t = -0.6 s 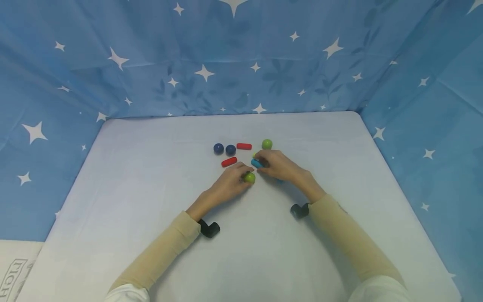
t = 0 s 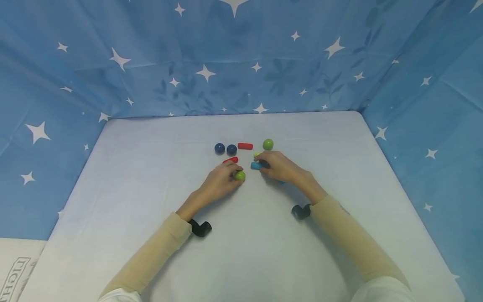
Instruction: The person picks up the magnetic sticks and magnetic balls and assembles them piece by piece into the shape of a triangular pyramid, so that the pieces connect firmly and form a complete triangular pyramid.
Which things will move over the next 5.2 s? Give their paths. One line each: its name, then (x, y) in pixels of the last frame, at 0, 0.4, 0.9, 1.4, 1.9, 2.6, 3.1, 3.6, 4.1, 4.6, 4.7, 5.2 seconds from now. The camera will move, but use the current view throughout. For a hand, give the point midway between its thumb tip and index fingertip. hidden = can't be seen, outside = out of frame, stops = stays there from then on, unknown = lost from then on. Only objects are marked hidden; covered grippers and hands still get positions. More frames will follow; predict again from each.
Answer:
green magnetic ball: (240, 176) (236, 174) (232, 172) (231, 172) stops
green magnetic ball: (268, 144) (268, 144) (268, 144) (268, 144) (268, 144) (268, 144) (267, 144) (267, 145) (267, 146) (265, 155) (264, 159) (260, 168)
light blue magnetic stick: (257, 166) (253, 168) (248, 171) (242, 172) stops
left hand: (246, 177) (242, 175) (237, 173) stops
right hand: (261, 166) (257, 169) (251, 172) (247, 173) (247, 171) (261, 156) (270, 145) (270, 145) (270, 145) (268, 157) (267, 159) (262, 168)

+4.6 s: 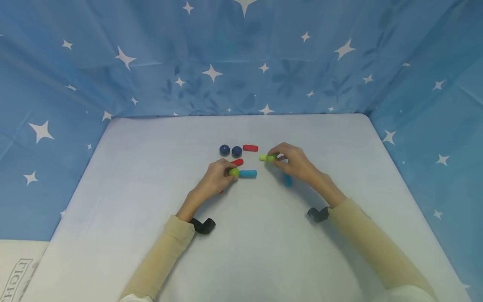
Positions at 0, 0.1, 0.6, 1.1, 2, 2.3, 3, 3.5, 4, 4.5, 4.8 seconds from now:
green magnetic ball: (272, 158) (270, 161) (266, 171) (262, 174) (254, 192) (250, 196) stops
light blue magnetic stick: (248, 174) (248, 174) (248, 174) (248, 174) (244, 182) stops
right hand: (275, 159) (274, 161) (268, 171) (264, 175) (256, 194) (253, 198) (252, 194) (262, 172) (268, 160) stops

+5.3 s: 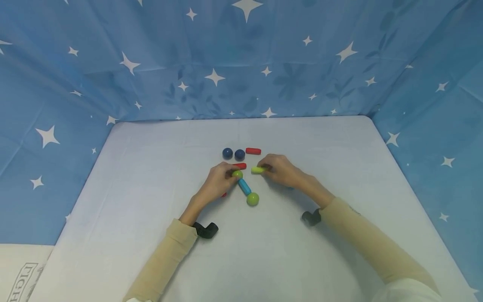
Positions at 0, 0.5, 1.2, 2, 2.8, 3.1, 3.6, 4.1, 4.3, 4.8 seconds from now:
yellow magnetic stick: (259, 169) (252, 172) stops
dark blue magnetic ball: (240, 154) (240, 154) (240, 154) (240, 154) (240, 154) (240, 154) (240, 154) (239, 155) (241, 155) (249, 159)
right hand: (264, 171) (257, 174) (257, 174) (273, 171) (270, 161) (262, 158) (248, 153) (241, 156) (241, 157) (250, 160)

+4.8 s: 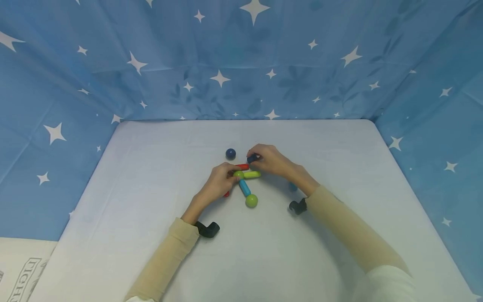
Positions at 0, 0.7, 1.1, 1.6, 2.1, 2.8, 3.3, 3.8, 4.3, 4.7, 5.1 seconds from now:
green magnetic ball: (251, 200) (254, 200) (257, 199) (257, 199) (257, 199) (261, 195) (265, 194) stops
light blue magnetic stick: (293, 186) (293, 186) (293, 186) (293, 186) (293, 186) (294, 181) (294, 181) (285, 178) (277, 177) (271, 177) (268, 177)
dark blue magnetic ball: (253, 159) (265, 166) (264, 167) (263, 169) (263, 169) (262, 166) stops
right hand: (253, 161) (266, 168) (266, 169) (276, 168) (289, 170) (297, 178) (299, 182) (289, 178) (281, 178) (275, 178) (273, 177)

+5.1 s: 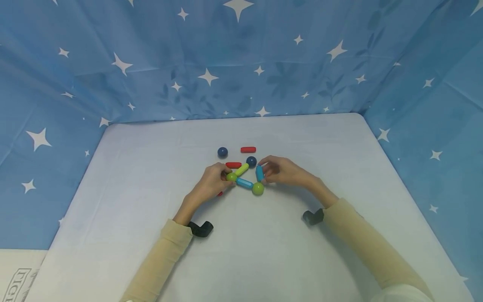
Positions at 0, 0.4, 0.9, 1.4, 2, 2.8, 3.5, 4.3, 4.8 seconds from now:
green magnetic ball: (258, 189) (258, 189) (258, 189) (259, 185) (263, 182) stops
red magnetic stick: (234, 164) (234, 164) (234, 164) (234, 164) (234, 164) (234, 164) (234, 165) (239, 155) (246, 153)
left hand: (237, 180) (237, 180) (236, 179) (236, 179) (240, 182) (242, 180) (239, 164) (245, 158) (252, 155)
right hand: (264, 174) (264, 174) (262, 172) (260, 167) (260, 164) (265, 175) stops

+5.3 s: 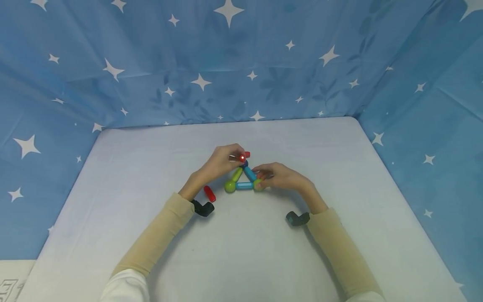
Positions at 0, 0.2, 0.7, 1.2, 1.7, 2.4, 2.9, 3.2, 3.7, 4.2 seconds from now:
red magnetic stick: (246, 154) (246, 154) (246, 154) (246, 154) (243, 154) (235, 158) (235, 171) (235, 175) (232, 172) (229, 170)
left hand: (248, 161) (250, 162) (244, 154) (247, 152) (247, 154) (240, 160) (240, 172) (239, 175) (236, 172) (231, 174)

